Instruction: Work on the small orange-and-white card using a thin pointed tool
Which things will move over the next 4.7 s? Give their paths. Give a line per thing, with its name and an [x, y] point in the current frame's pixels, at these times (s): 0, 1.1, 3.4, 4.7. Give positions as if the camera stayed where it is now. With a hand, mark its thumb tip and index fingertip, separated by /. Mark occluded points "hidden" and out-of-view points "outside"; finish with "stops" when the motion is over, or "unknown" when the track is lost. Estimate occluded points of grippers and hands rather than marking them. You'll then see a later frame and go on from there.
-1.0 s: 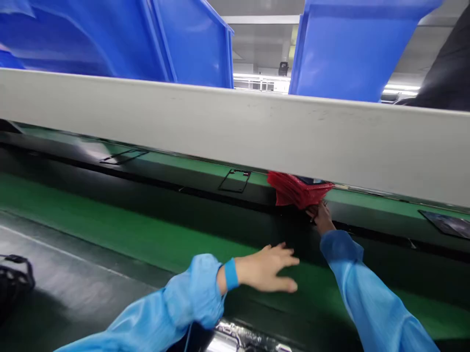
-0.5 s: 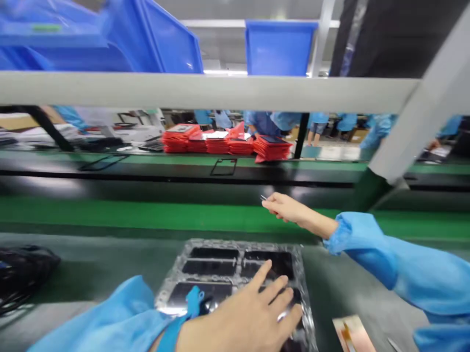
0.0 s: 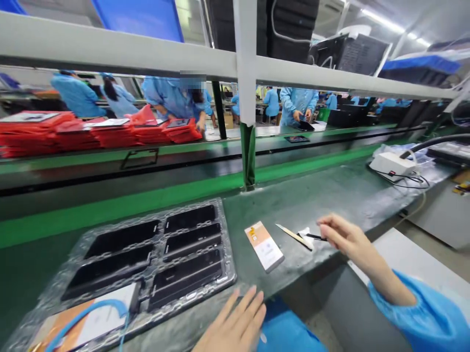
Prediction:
orange-and-white card: [264, 245] [256, 270] [257, 287] [256, 289]
thin pointed metal tool: hidden [297, 252] [303, 285] [290, 288]
left hand: [255, 345]/[275, 309] [263, 296]/[268, 275] [271, 313]/[271, 280] [263, 298]/[282, 277]
right hand: [320, 227]/[318, 229] [302, 256]/[295, 257] [306, 293]/[301, 293] [302, 297]/[294, 301]

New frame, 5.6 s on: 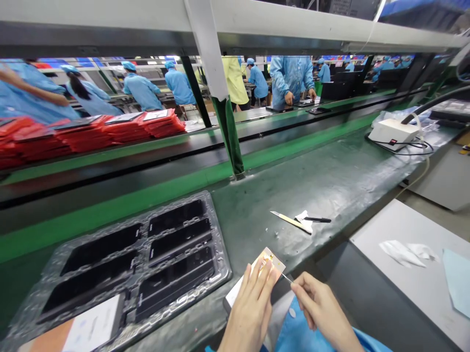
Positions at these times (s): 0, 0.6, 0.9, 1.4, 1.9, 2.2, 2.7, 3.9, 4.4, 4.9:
right hand: [289, 279]/[296, 299] [291, 279]/[296, 294] [292, 287]/[294, 299] [292, 281]/[292, 296] [292, 283]/[291, 298] [290, 285]/[293, 298] [292, 282]/[290, 297] [292, 284]/[290, 296] [290, 293]/[288, 297] [290, 291]/[286, 296]

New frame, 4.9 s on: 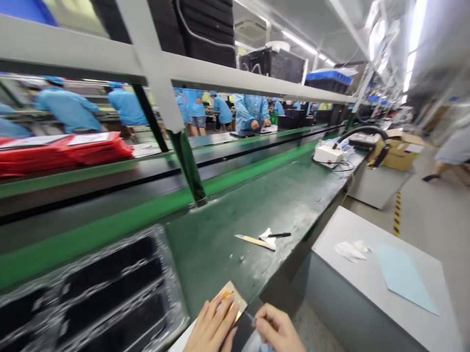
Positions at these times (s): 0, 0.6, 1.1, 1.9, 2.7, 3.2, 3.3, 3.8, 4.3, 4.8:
orange-and-white card: [214, 321] [209, 328] stops
right hand: [257, 321]/[256, 330] [256, 317]/[254, 331] [253, 321]/[256, 331] [253, 321]/[254, 331] [254, 316]/[255, 329] [252, 319]/[255, 331] [253, 315]/[251, 331] [255, 310]/[249, 331] stops

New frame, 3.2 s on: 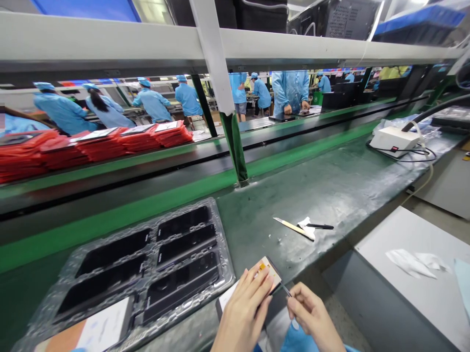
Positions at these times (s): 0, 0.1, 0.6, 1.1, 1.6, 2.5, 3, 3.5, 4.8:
left hand: [266, 296]/[274, 278] [266, 295]/[274, 278] [264, 295]/[274, 277] [265, 295]/[274, 277] [266, 294]/[275, 276] [267, 295]/[276, 275] [266, 295]/[281, 284] [272, 294]/[283, 272] [274, 297]/[284, 275]
right hand: [290, 295]/[291, 305] [291, 292]/[286, 304] [292, 288]/[285, 303] [293, 290]/[288, 302] [291, 289]/[287, 301] [292, 287]/[288, 300] [298, 295]/[297, 308] [297, 294]/[297, 308] [299, 290]/[303, 302]

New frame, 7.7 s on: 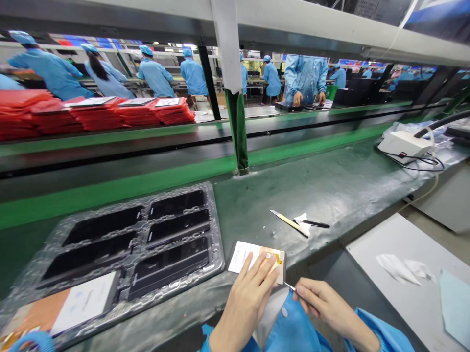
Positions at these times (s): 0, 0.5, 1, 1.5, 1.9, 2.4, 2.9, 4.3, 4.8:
right hand: [294, 284]/[296, 304] [294, 283]/[296, 300] [295, 281]/[297, 299] [296, 279]/[303, 293] [296, 277]/[302, 297] [293, 278]/[302, 293] [291, 281]/[305, 287] [293, 276]/[304, 292] [294, 273]/[301, 290]

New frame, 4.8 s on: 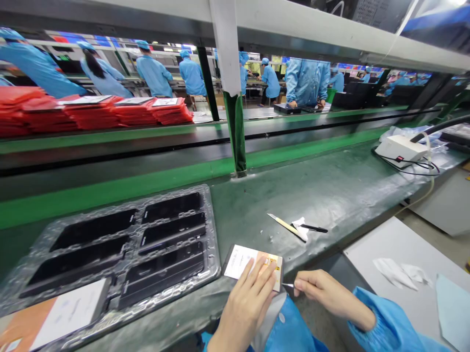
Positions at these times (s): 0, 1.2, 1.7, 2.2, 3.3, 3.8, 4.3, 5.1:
right hand: [291, 280]/[299, 297] [292, 281]/[297, 301] [293, 279]/[297, 301] [289, 286]/[301, 295] [293, 281]/[297, 300] [293, 280]/[295, 299] [292, 280]/[294, 298] [293, 293]/[300, 305]

